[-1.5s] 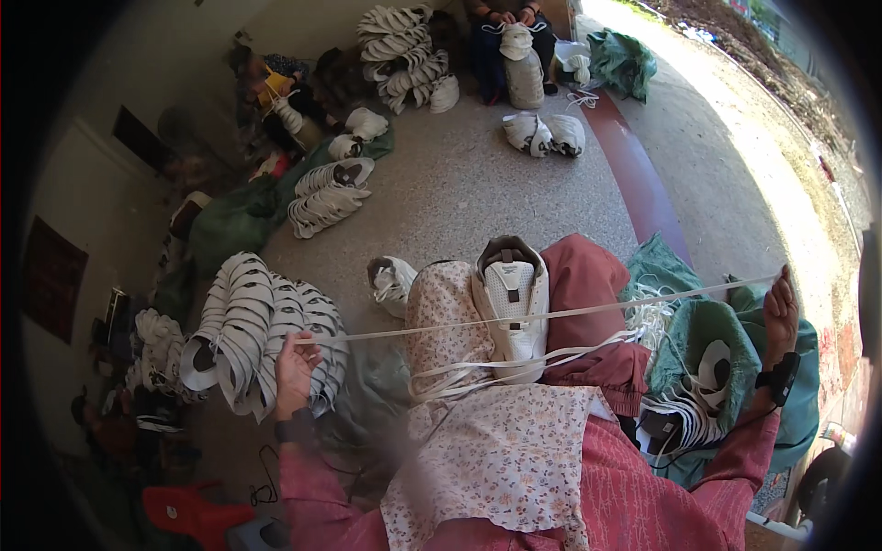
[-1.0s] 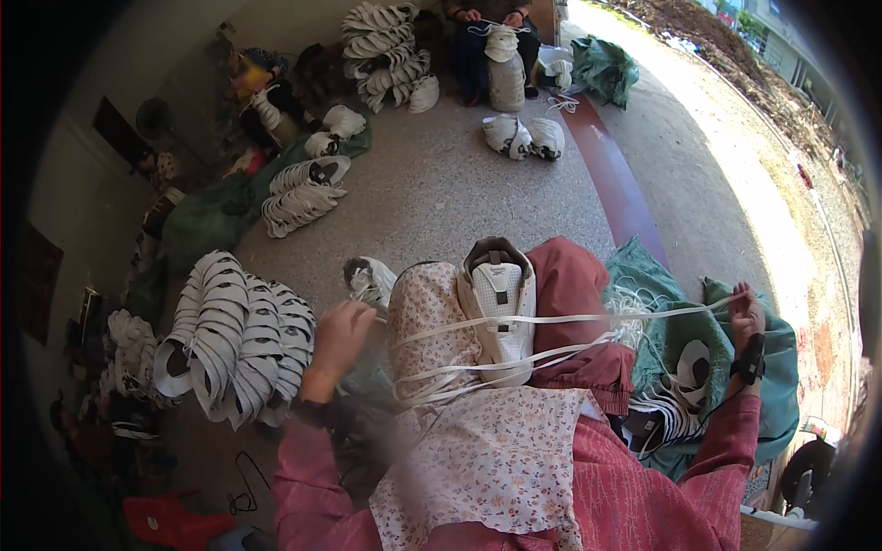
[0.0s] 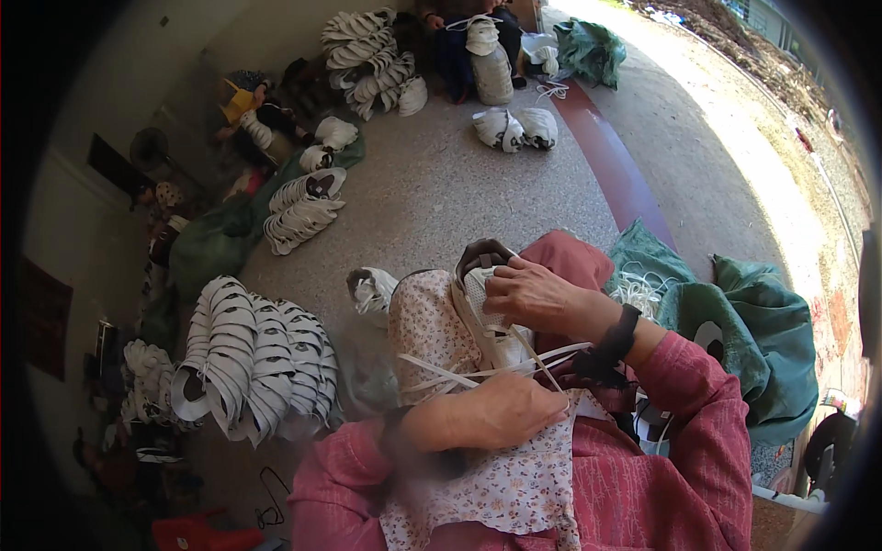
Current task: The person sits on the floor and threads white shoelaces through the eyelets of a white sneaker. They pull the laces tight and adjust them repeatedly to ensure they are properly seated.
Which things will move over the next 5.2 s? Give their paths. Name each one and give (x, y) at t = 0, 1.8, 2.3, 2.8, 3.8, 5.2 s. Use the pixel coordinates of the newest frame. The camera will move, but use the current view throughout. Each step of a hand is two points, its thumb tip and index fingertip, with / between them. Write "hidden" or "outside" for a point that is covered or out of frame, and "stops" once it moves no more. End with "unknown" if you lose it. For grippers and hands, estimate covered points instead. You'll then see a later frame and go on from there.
white shoelace: (521, 339) (522, 317) (527, 317) (512, 325) (511, 327) (502, 318)
left hand: (553, 418)/(540, 411) (360, 341)/(360, 334) (508, 309)/(506, 301) (505, 316)/(504, 309) (507, 319)/(508, 311) (477, 287)/(474, 283)
right hand: (507, 319)/(499, 313) (732, 274)/(726, 274) (570, 279)/(570, 282) (532, 332)/(538, 331) (524, 329)/(528, 333) (524, 312)/(522, 293)

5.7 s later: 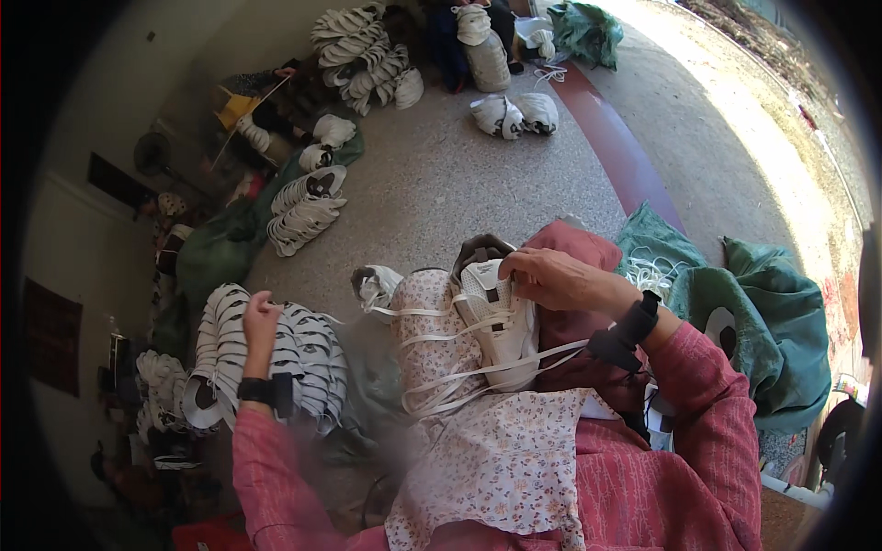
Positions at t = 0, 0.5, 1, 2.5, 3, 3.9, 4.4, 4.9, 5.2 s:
white shoelace: (475, 324) (488, 319) (498, 334) (496, 323) (496, 319) (480, 323) (482, 321) (512, 313) (485, 323)
left hand: (275, 310)/(270, 298) (468, 332)/(457, 324) (479, 379)/(471, 372) (493, 284)/(483, 300) (449, 263)/(443, 268) (313, 347)/(309, 347) (242, 348)/(243, 333) (258, 335)/(252, 322) (419, 311)/(419, 311)
right hand: (517, 293)/(512, 285) (510, 317)/(515, 308) (518, 327)/(517, 313) (527, 311)/(528, 304) (534, 310)/(538, 299) (512, 287)/(512, 288) (529, 264)/(519, 265) (692, 249)/(690, 246) (541, 294)/(539, 293)

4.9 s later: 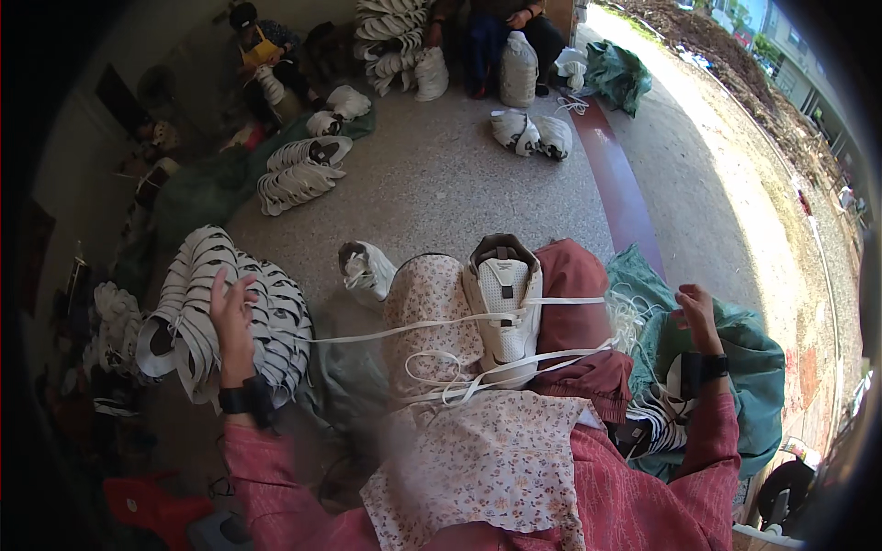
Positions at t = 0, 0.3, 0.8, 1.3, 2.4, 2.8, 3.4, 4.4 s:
white shoelace: (496, 317) (488, 317) (486, 322) (486, 324) (518, 306) (521, 303) (524, 299) (513, 307)
left hand: (238, 288)/(232, 274) (427, 294)/(424, 294) (471, 318)/(463, 318) (471, 315)/(469, 301) (489, 330)/(480, 318) (479, 331)/(476, 322) (513, 337)/(529, 324) (530, 386)/(556, 372)
right hand: (677, 288)/(674, 286) (548, 299)/(544, 299) (499, 321)/(493, 322) (496, 325)/(492, 322) (559, 231)/(560, 236) (617, 183)/(611, 188) (733, 196)/(726, 184) (744, 226)/(739, 216)

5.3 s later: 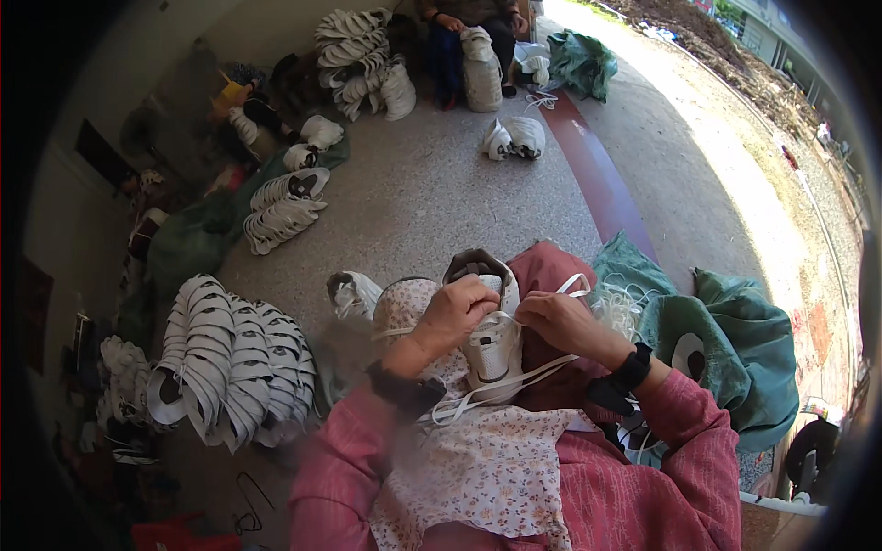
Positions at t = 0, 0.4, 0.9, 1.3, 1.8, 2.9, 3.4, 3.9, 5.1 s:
white sneaker: (489, 328) (489, 328) (491, 331) (486, 333) (489, 329) (479, 326) (476, 329) (469, 323) (469, 323)
white shoelace: (499, 317) (502, 320) (503, 326) (505, 324) (507, 320) (464, 323) (465, 327) (471, 330) (474, 330)
left hand: (493, 308)/(494, 301) (497, 313)/(501, 308) (498, 315)/(500, 310) (501, 317)/(505, 309) (492, 306)/(490, 301) (398, 316)/(417, 312) (245, 343)/(251, 336) (224, 348)/(233, 339) (458, 327)/(448, 330)
right hand: (527, 319)/(525, 319) (522, 317)/(523, 321) (516, 311)/(516, 293) (520, 320)/(516, 299) (521, 317)/(519, 299) (495, 307)/(496, 303) (514, 314)/(496, 299) (539, 254)/(529, 243) (474, 341)/(470, 332)

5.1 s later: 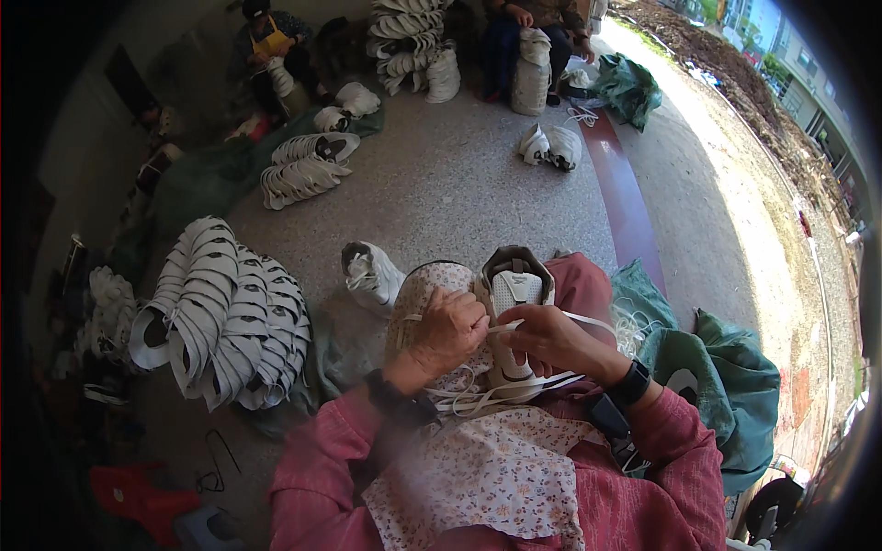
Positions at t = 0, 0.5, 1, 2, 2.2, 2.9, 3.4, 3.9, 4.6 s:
white sneaker: (515, 314) (513, 327) (516, 332) (518, 323) (515, 322) (523, 330) (516, 323) stops
white shoelace: (504, 326) (498, 328) (495, 331) (536, 316) (532, 316) (566, 302) (540, 317) (525, 319) (523, 318)
left hand: (488, 320)/(476, 322) (475, 330)/(491, 305) (482, 325)/(479, 308) (500, 330)/(495, 330) (504, 325)/(497, 327) (587, 302)/(588, 275) (196, 136)/(203, 156) (356, 246)/(374, 250) (501, 302)/(498, 297)
right hand: (507, 338)/(500, 328) (515, 311)/(511, 307) (496, 316)/(489, 310) (648, 212)/(645, 217) (709, 214)/(709, 218) (807, 219)/(803, 213) (586, 297)/(583, 290) (679, 271)/(662, 281) (744, 302)/(734, 282)

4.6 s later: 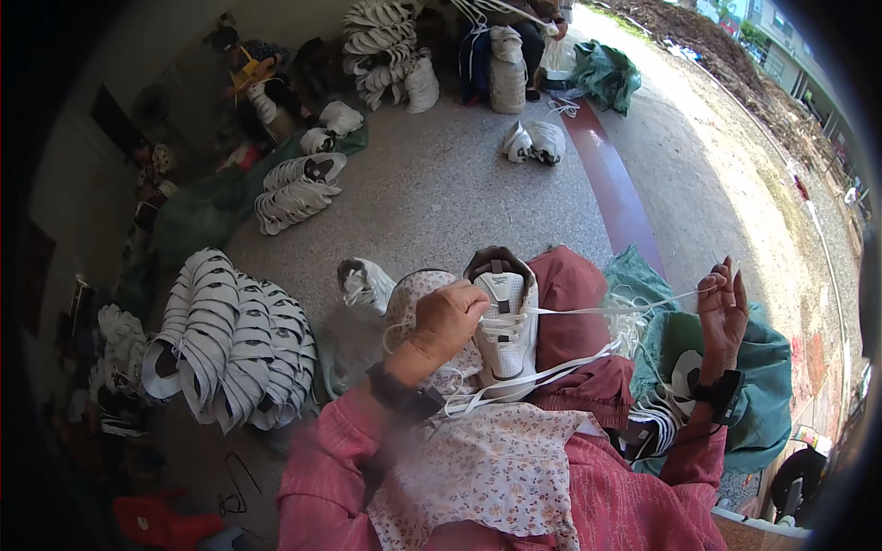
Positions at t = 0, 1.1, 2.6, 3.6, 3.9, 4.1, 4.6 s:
left hand: (486, 304)/(483, 299) (488, 305)/(484, 307) (490, 311)/(488, 311) (491, 312)/(488, 313) (501, 309)/(498, 309) (494, 311)/(495, 305) (489, 303)/(488, 273)
right hand: (739, 276)/(727, 256) (674, 285)/(656, 275) (519, 307)/(509, 281) (514, 291)/(507, 290) stops

